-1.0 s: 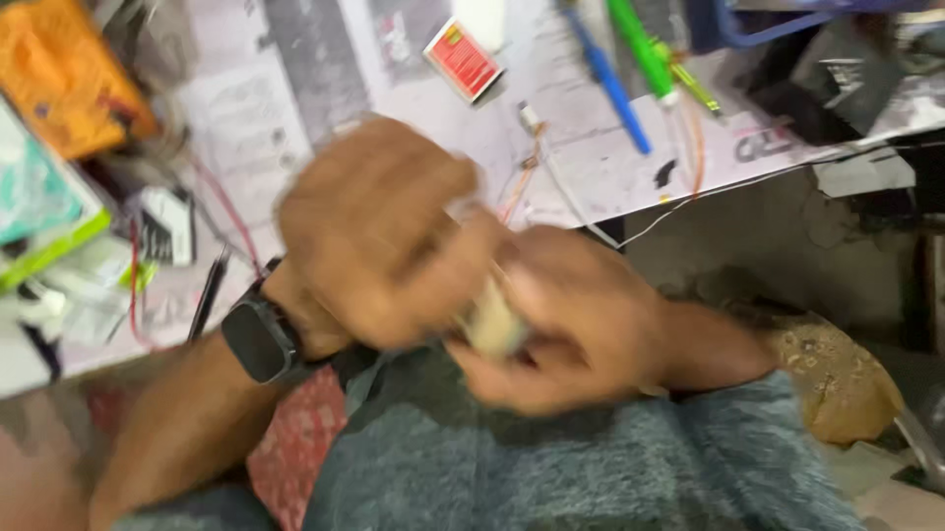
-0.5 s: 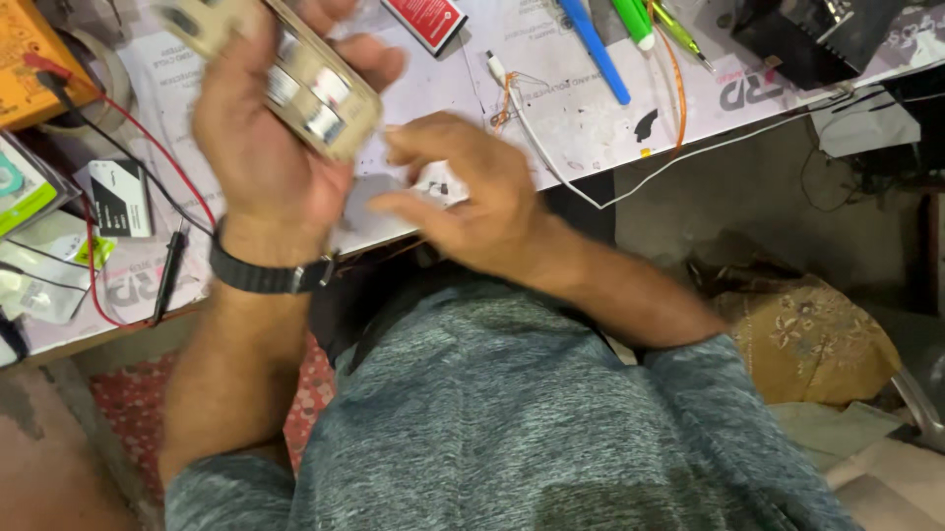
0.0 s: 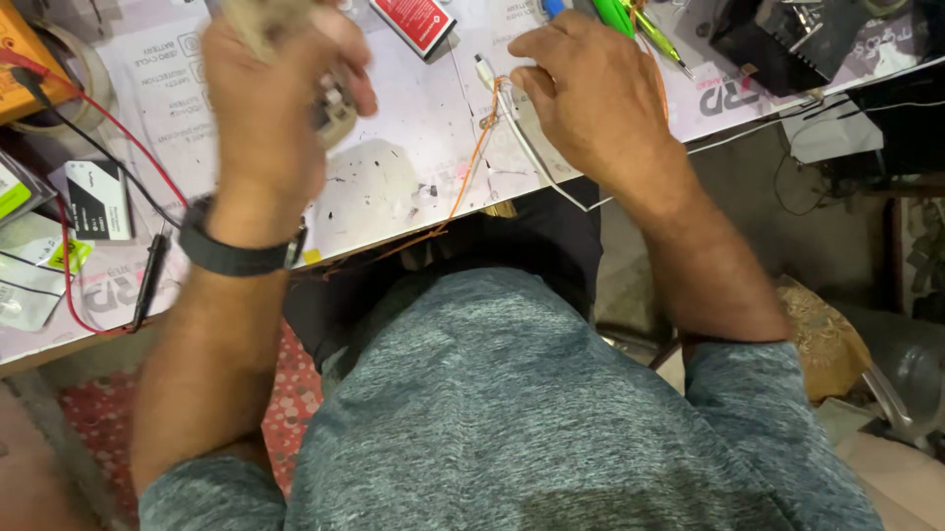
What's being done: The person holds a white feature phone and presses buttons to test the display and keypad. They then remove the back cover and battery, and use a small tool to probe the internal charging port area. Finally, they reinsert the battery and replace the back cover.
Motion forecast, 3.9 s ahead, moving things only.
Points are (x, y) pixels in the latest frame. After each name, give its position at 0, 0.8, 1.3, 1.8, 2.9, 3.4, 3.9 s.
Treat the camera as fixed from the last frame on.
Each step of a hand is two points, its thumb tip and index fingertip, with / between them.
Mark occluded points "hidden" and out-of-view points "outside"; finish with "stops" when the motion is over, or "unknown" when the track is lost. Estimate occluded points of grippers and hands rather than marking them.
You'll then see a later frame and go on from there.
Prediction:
white feature phone: (295, 66) (221, 24) outside outside (350, 22) outside outside
red phone battery: (412, 21) (408, 14) outside (336, 49) (190, 5) (289, 5) hidden
left hand: (343, 27)/(349, 35) outside outside outside outside outside outside
right hand: (517, 77)/(519, 52) (416, 38)/(442, 1) outside (469, 97)/(455, 26) (356, 7)/outside outside (486, 48)/(485, 30)

